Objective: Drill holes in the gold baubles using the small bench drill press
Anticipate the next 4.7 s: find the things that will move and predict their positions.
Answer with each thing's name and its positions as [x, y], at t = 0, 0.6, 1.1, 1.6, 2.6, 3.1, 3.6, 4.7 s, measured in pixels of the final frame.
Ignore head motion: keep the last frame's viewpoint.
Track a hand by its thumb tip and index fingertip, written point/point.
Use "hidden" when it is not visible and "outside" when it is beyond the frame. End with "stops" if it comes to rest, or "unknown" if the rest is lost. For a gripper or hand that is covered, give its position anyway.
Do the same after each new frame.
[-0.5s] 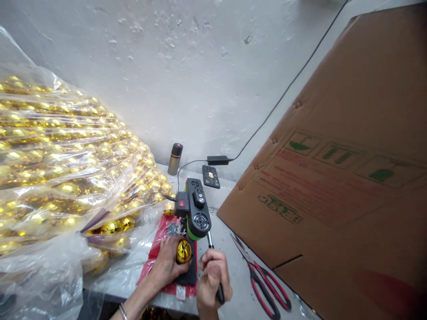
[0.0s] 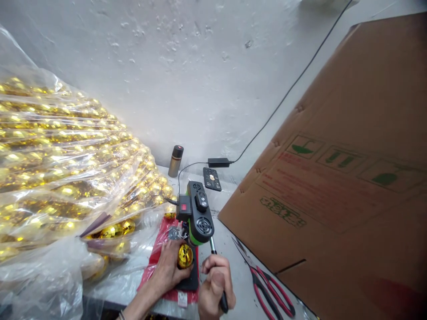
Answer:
gold bauble: [185, 256] [185, 257] [176, 292] hidden hidden hidden hidden hidden
gold bauble: [170, 213] [170, 213] [170, 213] [170, 213] [168, 222] [174, 254] [186, 258] [186, 255]
drill press lever with black grip: [219, 278] [216, 281] [224, 269] [222, 268] [220, 270] [224, 269] [224, 270] [220, 279]
left hand: [186, 266]/[187, 246] [187, 266]/[186, 246] [173, 275]/[170, 248] [147, 219]/[151, 204] [171, 222]/[166, 212] [173, 246]/[170, 233] [184, 260]/[181, 242] [185, 266]/[184, 245]
right hand: [216, 271]/[204, 280] [214, 269]/[202, 280] [218, 252]/[208, 266] [219, 255]/[207, 269] [217, 257]/[204, 269] [220, 253]/[208, 266] [219, 257]/[206, 268] [217, 272]/[203, 281]

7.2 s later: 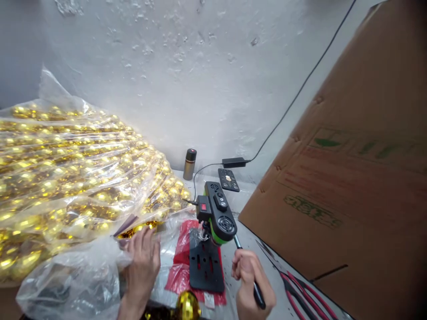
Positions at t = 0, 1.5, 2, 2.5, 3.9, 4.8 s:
drill press lever with black grip: [250, 273] [247, 272] [250, 273] [246, 278] [245, 277] [242, 279]
left hand: [155, 240]/[156, 231] [206, 259]/[199, 242] [210, 263]/[205, 247] [209, 265]/[204, 251] [209, 265]/[205, 246] [210, 263]/[206, 244]
right hand: [243, 258]/[235, 274] [242, 261]/[232, 275] [244, 261]/[233, 274] [243, 270]/[230, 281] [243, 271]/[230, 280] [239, 270]/[228, 277]

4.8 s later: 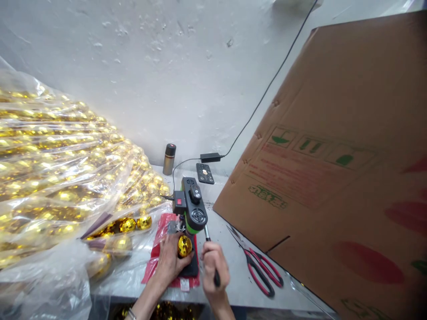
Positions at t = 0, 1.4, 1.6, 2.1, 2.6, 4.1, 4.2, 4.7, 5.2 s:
gold bauble: hidden [167, 235] [173, 240] [180, 242] [183, 246] stops
drill press lever with black grip: [213, 259] [222, 244] [222, 244] [221, 246] [216, 255] [216, 258] [216, 258] [211, 260] [223, 248]
left hand: [187, 250]/[184, 234] [168, 226]/[168, 232] [182, 236]/[175, 232] [183, 248]/[180, 232] [186, 252]/[183, 235] [186, 254]/[184, 237] stops
right hand: [210, 251]/[201, 260] [215, 230]/[208, 247] [216, 230]/[209, 248] [216, 236]/[207, 250] [213, 246]/[204, 259] [214, 254]/[205, 265] [213, 254]/[204, 265] [209, 259]/[198, 267] [217, 239]/[209, 252]

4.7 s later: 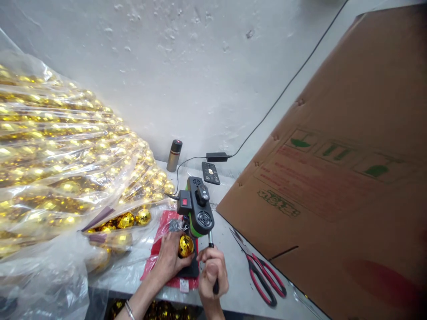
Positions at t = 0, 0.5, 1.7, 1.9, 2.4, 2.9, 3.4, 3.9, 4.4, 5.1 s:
gold bauble: [143, 217] [143, 217] [155, 229] [158, 232] [171, 244] [181, 245] [184, 244] [187, 246] stops
drill press lever with black grip: [213, 265] [229, 254] [220, 259] [223, 258] [227, 255] [226, 256] [227, 255] [228, 257] [224, 262] [219, 266]
right hand: [211, 263]/[200, 270] [223, 244]/[212, 257] [217, 249]/[208, 263] [219, 246]/[209, 260] [223, 241]/[212, 257] [220, 243]/[211, 257] [220, 242]/[213, 257] [221, 243]/[213, 258] [220, 251]/[209, 267] [216, 258]/[205, 269]

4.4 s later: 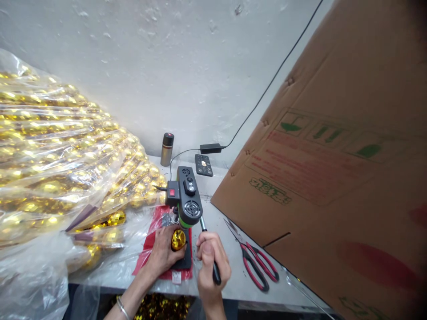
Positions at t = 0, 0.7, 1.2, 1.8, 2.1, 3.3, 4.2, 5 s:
gold bauble: [117, 219] [117, 219] [117, 219] [117, 219] [117, 219] hidden [148, 228] [176, 236]
left hand: [182, 245]/[180, 231] [182, 246]/[180, 232] [182, 246]/[181, 230] [182, 246]/[182, 229] [180, 245]/[181, 229] [115, 217]/[120, 214] [147, 221]/[147, 219] [180, 241]/[177, 225]
right hand: [207, 243]/[196, 259] [205, 249]/[194, 261] [205, 250]/[194, 260] [206, 250]/[194, 260] [206, 250]/[194, 259] [204, 239]/[195, 251] stops

